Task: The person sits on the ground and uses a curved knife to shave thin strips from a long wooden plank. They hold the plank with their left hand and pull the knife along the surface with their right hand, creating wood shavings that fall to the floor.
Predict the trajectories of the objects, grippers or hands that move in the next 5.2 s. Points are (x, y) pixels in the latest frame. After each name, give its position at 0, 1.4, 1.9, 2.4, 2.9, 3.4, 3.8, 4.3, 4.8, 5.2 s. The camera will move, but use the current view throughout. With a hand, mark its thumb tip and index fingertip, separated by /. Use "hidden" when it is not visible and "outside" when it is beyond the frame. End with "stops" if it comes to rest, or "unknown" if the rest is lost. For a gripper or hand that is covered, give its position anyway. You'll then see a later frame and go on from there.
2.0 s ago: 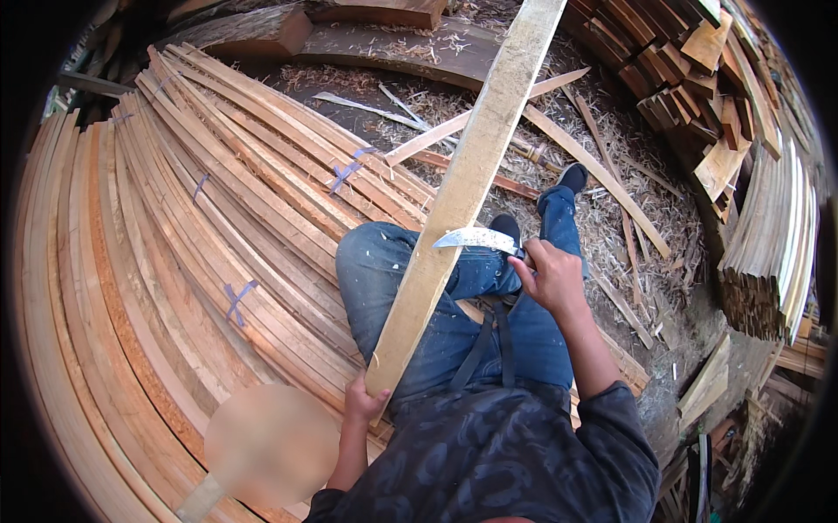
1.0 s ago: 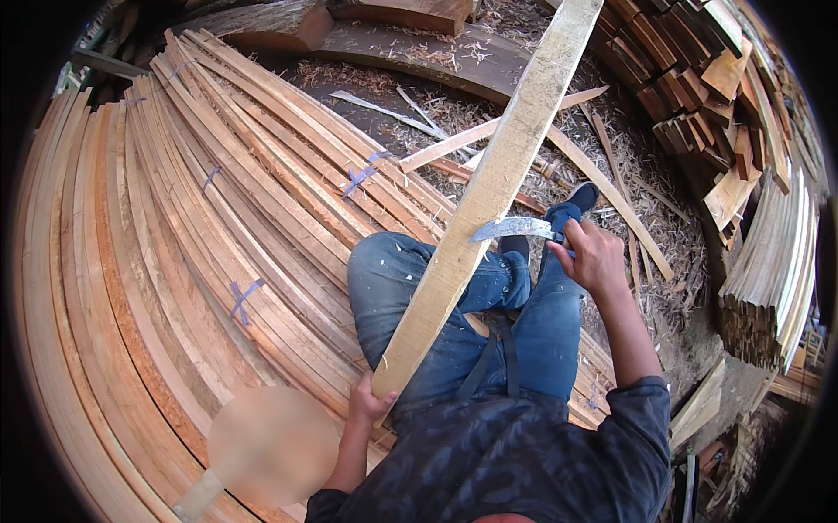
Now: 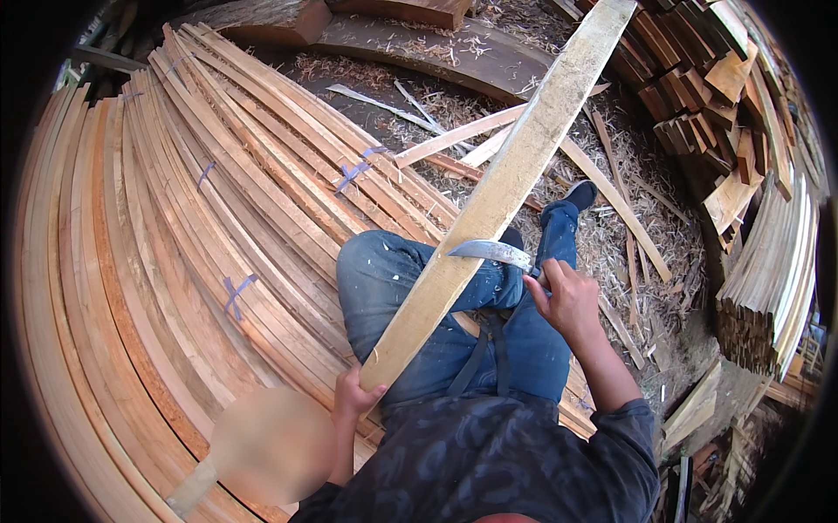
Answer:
long pale wooden plank: (498, 196) (501, 214) (500, 231) (496, 250) (458, 255) (469, 236) (462, 230) (456, 229) (463, 228) (465, 229)
curved knife with wooden handle: (511, 255) (616, 186) (574, 213) (589, 213) (485, 267) (501, 267) (461, 309) (478, 271) (486, 263) (482, 276)
left hand: (390, 384)/(371, 364) (390, 383)/(368, 371) (384, 384)/(359, 366) (362, 389)/(331, 357) (393, 373)/(358, 350) (394, 368)/(358, 345) stops
right hand: (521, 281)/(548, 279) (592, 233)/(599, 245) (544, 247)/(538, 258) (533, 236)/(546, 252) (496, 296)/(513, 291) (515, 292)/(533, 285) (488, 314)/(510, 305) (489, 307)/(510, 300) (507, 293)/(520, 285) (497, 297)/(515, 286)

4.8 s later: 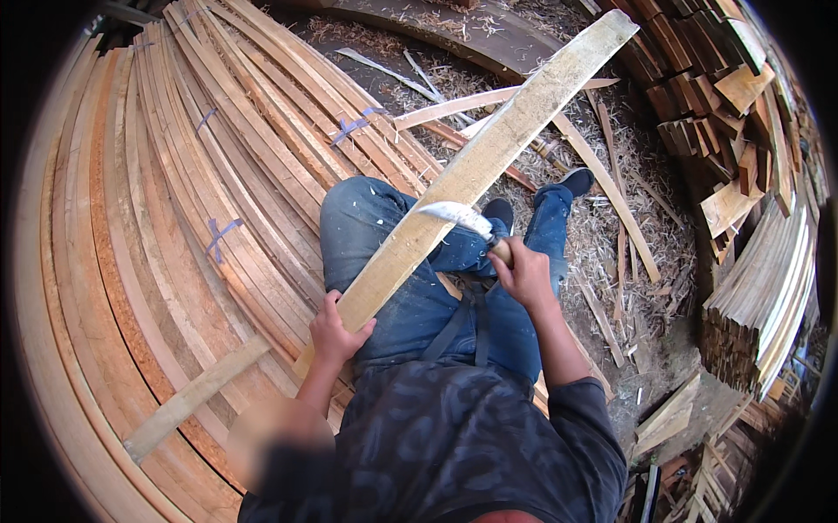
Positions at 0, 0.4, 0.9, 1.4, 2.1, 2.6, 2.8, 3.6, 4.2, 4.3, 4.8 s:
long pale wooden plank: (457, 187) (459, 189) (455, 189) (454, 188) (446, 187) (442, 187) stops
curved knife with wooden handle: (475, 222) (470, 235) (470, 236) (462, 253) (441, 265) (469, 224) (464, 239) (440, 261) (439, 270) (456, 259) (466, 223)
right hand: (493, 256)/(507, 249) (483, 259)/(502, 250) (477, 264)/(497, 258) (478, 267)/(497, 259) (472, 264)/(488, 258) (476, 253)/(493, 245) (477, 257)/(493, 249) (464, 266)/(482, 257) (463, 280)/(479, 269) (465, 276)/(481, 267) (475, 244)/(495, 239)

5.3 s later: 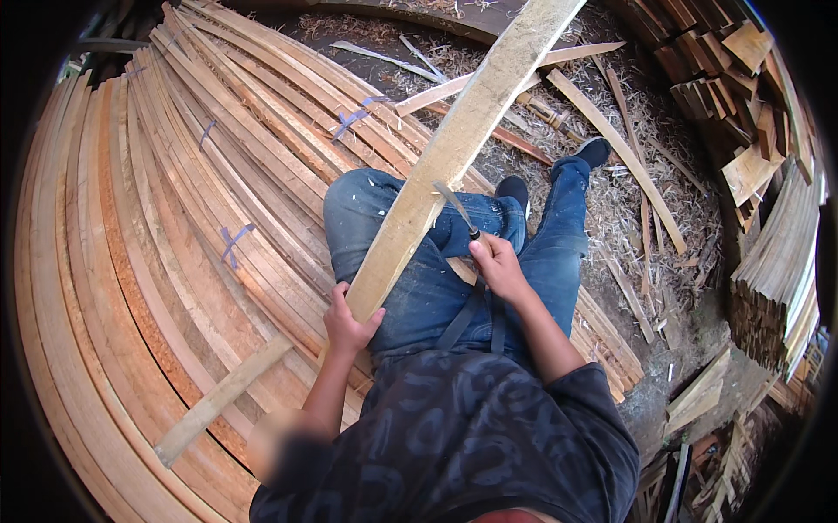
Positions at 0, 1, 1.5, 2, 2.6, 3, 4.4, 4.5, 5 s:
long pale wooden plank: (439, 171) (445, 166) (438, 170) (442, 166) (439, 167) (444, 167) (439, 164) (443, 162) (453, 159)
curved knife with wooden handle: (462, 213) (475, 202) (446, 220) (471, 189) (446, 225) (483, 184) (458, 196) (450, 200) (485, 166)
right hand: (464, 247)/(475, 256) (484, 227)/(503, 218) (458, 247)/(474, 254) (482, 212)/(507, 205) (475, 222)/(497, 212) (495, 202)/(516, 191) (477, 217)/(504, 210) (470, 227)/(497, 221) (497, 205)/(520, 204)

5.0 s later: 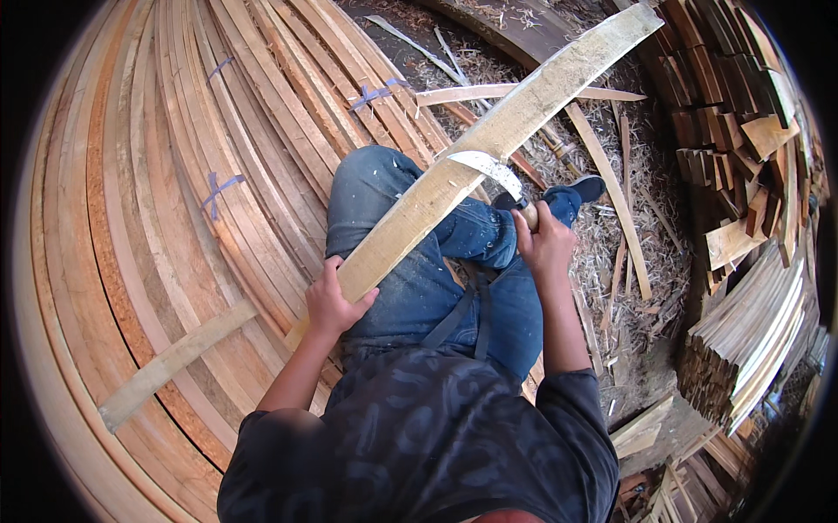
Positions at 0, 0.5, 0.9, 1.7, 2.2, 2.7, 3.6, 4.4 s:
curved knife with wooden handle: (504, 177) (517, 172) (451, 223) (480, 195) (504, 173) (524, 174) (513, 184) (564, 144)
right hand: (507, 216)/(528, 221) (520, 200)/(539, 203) (493, 217)/(514, 214) (508, 203)/(535, 199) (516, 209)/(542, 213) (534, 211)/(559, 220) (526, 219)/(554, 228) (553, 193)/(574, 206)

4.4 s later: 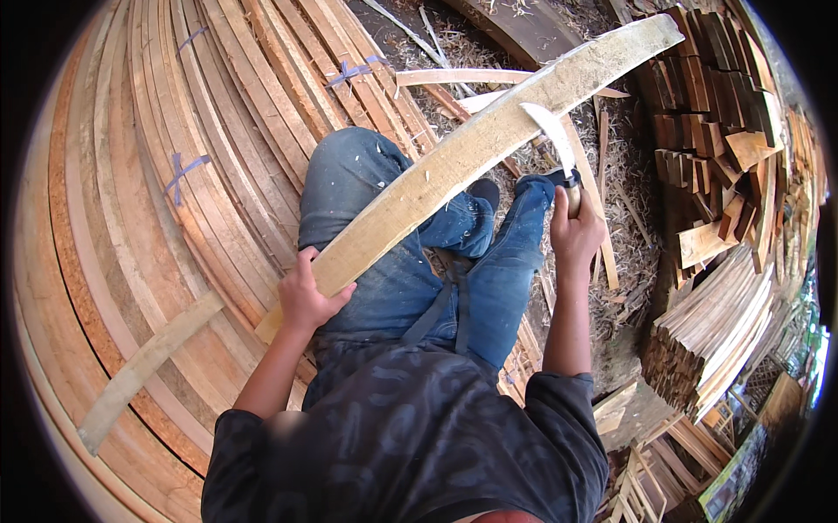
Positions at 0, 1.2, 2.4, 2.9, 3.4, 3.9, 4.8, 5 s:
long pale wooden plank: (461, 158) (448, 153) (422, 142) (420, 142) (424, 148) (444, 147) (470, 146) (471, 145)
curved knife with wooden handle: (560, 143) (508, 156) (437, 206) (559, 141) (501, 160) (488, 167) (478, 185) (534, 145)
right hand: (545, 191)/(564, 205) (530, 185)/(542, 197) (473, 216)/(502, 221) (548, 183)/(564, 197) (514, 194)/(539, 203) (509, 195)/(530, 204) (514, 200)/(540, 205) (535, 191)/(553, 199)

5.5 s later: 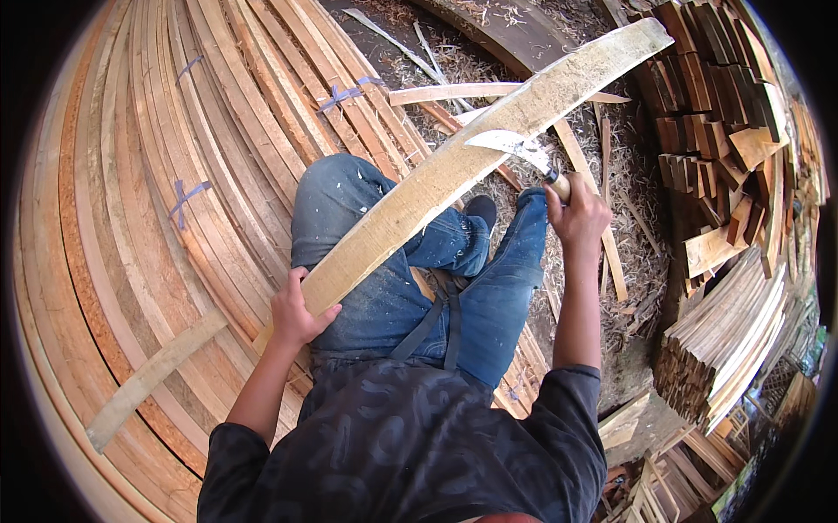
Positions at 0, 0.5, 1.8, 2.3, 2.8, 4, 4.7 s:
curved knife with wooden handle: (529, 152) (499, 167) (497, 184) (615, 151) (568, 126) (488, 174) (529, 153)
right hand: (533, 184)/(558, 197) (520, 197)/(547, 201) (510, 211)/(533, 219) (604, 185)/(611, 207) (566, 159)/(584, 178) (498, 200)/(528, 210) (529, 186)/(558, 197)

